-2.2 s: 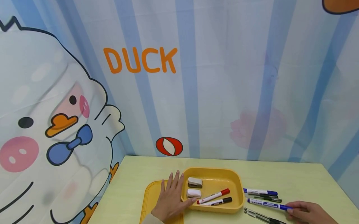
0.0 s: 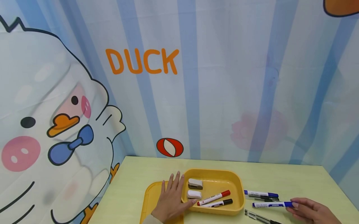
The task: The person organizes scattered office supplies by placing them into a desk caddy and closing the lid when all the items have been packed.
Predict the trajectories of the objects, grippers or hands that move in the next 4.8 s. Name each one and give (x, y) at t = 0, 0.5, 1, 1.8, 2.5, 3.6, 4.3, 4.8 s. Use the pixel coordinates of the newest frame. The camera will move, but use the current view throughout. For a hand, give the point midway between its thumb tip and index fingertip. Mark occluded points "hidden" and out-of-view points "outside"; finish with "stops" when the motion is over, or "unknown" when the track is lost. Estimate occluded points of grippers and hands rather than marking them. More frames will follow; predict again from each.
blue-capped whiteboard marker: (274, 205) (273, 201) (270, 197) (263, 192) (254, 189) (238, 188) (230, 193) (227, 197)
right hand: (280, 195) (279, 191) (278, 187) (271, 181) (261, 178) (246, 176) (239, 180) (237, 183)

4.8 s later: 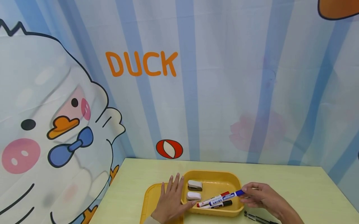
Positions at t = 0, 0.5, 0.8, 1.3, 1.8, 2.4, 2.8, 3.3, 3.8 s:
blue-capped whiteboard marker: (227, 198) (225, 202) (225, 203) (224, 208) stops
right hand: (236, 184) (234, 186) (233, 187) (235, 187) (241, 186) (249, 188) (254, 190) (263, 190) (267, 189)

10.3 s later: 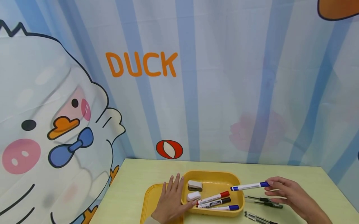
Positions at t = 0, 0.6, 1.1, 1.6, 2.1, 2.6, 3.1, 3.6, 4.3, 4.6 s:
blue-capped whiteboard marker: (250, 186) (240, 188) (233, 191) (229, 194) (226, 198) (223, 199) (219, 197) stops
right hand: (259, 176) (248, 177) (242, 178) (237, 180) (233, 183) (231, 184) (235, 184) (243, 185) (253, 192) (257, 196)

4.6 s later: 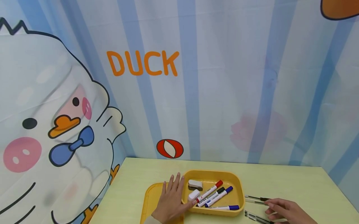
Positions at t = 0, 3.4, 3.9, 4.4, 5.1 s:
clear pen with black grip: (266, 220) hidden hidden (270, 207) (271, 206)

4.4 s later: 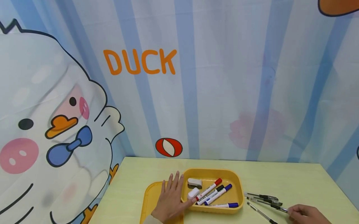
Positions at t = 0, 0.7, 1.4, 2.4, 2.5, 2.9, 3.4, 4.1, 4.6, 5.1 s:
clear pen with black grip: (269, 204) (270, 203) (269, 194) (247, 187) (244, 188) (238, 193) (232, 192) (229, 194) (227, 195) (218, 199)
right hand: (278, 205) (278, 200) (279, 189) (256, 179) (254, 179) (247, 179) (240, 179) (234, 179) stops

